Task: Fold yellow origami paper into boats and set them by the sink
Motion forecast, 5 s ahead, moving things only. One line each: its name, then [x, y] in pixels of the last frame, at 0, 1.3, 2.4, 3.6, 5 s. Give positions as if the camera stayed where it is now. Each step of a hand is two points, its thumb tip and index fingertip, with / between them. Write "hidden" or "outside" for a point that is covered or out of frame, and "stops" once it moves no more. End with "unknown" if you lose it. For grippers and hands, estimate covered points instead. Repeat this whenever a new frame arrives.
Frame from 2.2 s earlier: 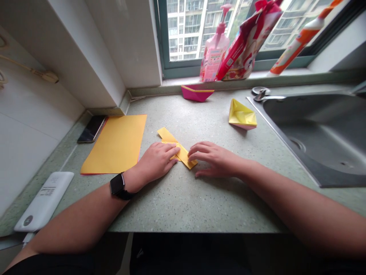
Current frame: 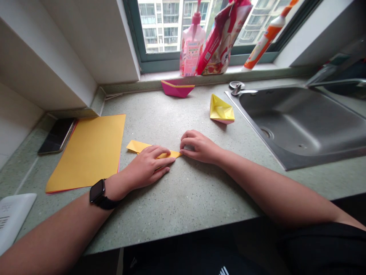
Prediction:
left hand: [170, 167]/[176, 163] [172, 168]/[177, 162] [173, 172]/[178, 159] [175, 174]/[180, 158] [170, 168]/[170, 169]
right hand: [180, 152]/[181, 152] [179, 152]/[180, 153] [181, 149]/[178, 152] [183, 156]/[180, 159] [180, 162]/[176, 163]

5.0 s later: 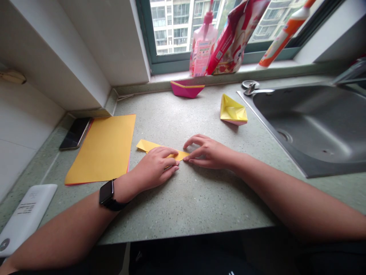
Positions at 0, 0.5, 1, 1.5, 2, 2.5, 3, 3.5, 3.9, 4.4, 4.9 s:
yellow folded origami paper: [161, 150] [166, 152] [183, 148] [183, 145] [182, 141] stops
left hand: [178, 168]/[178, 169] [174, 163]/[177, 161] [171, 160]/[170, 153] [175, 168]/[174, 161] [175, 160]/[174, 163] [174, 159]/[170, 162] [174, 159]/[170, 162] [173, 159]/[169, 162] [172, 159]/[170, 162] [173, 159]/[169, 162] [175, 161]/[178, 163]
right hand: [188, 162]/[184, 163] [193, 159]/[192, 161] [200, 136]/[195, 133] [191, 151]/[189, 140] [188, 161]/[181, 159] [190, 167]/[178, 163] [190, 168]/[178, 163] [190, 168]/[178, 163] [190, 167]/[177, 158] [189, 167]/[179, 164] [188, 166]/[179, 164]

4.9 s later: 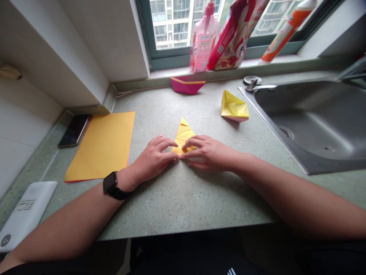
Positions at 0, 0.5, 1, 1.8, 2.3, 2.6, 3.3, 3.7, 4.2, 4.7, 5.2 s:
left hand: [175, 158]/[177, 160] [168, 161]/[173, 166] [159, 155]/[167, 162] [173, 153]/[172, 156] [173, 153]/[172, 156] [173, 154]/[174, 154] [173, 160]/[173, 165] [169, 161]/[168, 169] [164, 160]/[178, 164] [168, 163]/[170, 171] [164, 160]/[170, 167]
right hand: [187, 163]/[179, 161] [188, 164]/[180, 161] [188, 164]/[180, 161] [188, 164]/[179, 160] [188, 167]/[176, 162] [188, 168]/[175, 162] [188, 168]/[177, 162] [188, 168]/[178, 161] [190, 167]/[178, 161] [190, 165]/[178, 160] [193, 151]/[183, 149]

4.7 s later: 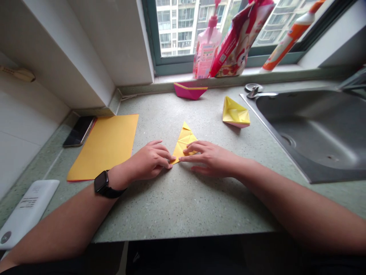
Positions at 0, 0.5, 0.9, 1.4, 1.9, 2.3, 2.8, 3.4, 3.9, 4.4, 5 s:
yellow folded origami paper: [184, 143] [183, 144] [184, 144] [182, 142] [183, 140] [174, 129] [187, 147] [184, 155] [181, 157] [183, 153] [184, 156]
left hand: [169, 166]/[170, 174] [165, 163]/[171, 170] [172, 165]/[173, 157] [165, 153]/[173, 145] [166, 147]/[168, 140] [164, 150]/[169, 149] [177, 180]/[187, 165] [173, 162]/[179, 163] [172, 161]/[178, 157] [171, 158]/[171, 159] [176, 167]/[180, 170]
right hand: [190, 169]/[179, 164] [194, 155]/[184, 153] [194, 149]/[190, 141] [193, 151]/[192, 146] [194, 147]/[195, 141] [197, 144]/[191, 127] [195, 153]/[188, 152] [193, 155]/[185, 155] [192, 155]/[185, 156] [194, 149]/[191, 151] [192, 155]/[192, 159]

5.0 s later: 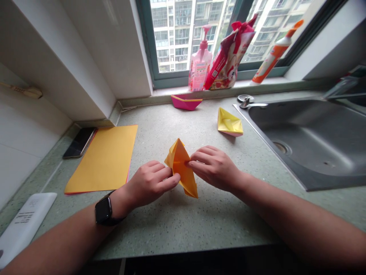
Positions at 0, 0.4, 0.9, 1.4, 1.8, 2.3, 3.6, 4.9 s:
yellow folded origami paper: [181, 166] [182, 161] [183, 161] [183, 166] [179, 173] [172, 155] [177, 170] [180, 171]
left hand: [173, 177]/[177, 180] [172, 167]/[170, 146] [172, 168]/[171, 156] [168, 163]/[169, 160] [172, 171]/[177, 157] [170, 162]/[170, 158] [173, 169]/[176, 155] [183, 181]/[181, 157]
right hand: [189, 165]/[189, 168] [191, 163]/[188, 165] [181, 181]/[175, 171] [185, 190]/[176, 158] [189, 194]/[175, 157] [185, 178]/[191, 138] [185, 177]/[178, 172] [187, 163]/[184, 163]

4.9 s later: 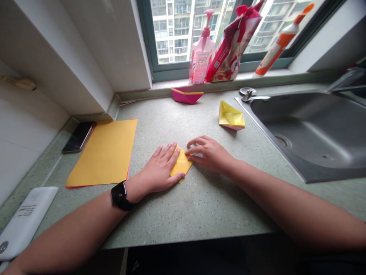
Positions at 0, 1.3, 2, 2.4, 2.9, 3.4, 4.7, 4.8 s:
left hand: [183, 174]/[181, 151] [177, 169]/[181, 151] [170, 172]/[173, 153] [157, 174]/[160, 168] [174, 178]/[179, 169] [168, 167]/[173, 166] [170, 165]/[166, 163] [170, 165]/[170, 156]
right hand: [188, 157]/[185, 157] [188, 158]/[184, 154] [186, 173]/[182, 176] [186, 174]/[183, 176] [189, 177]/[180, 170] [187, 164]/[183, 166] [189, 160]/[194, 161] [189, 159]/[192, 160]

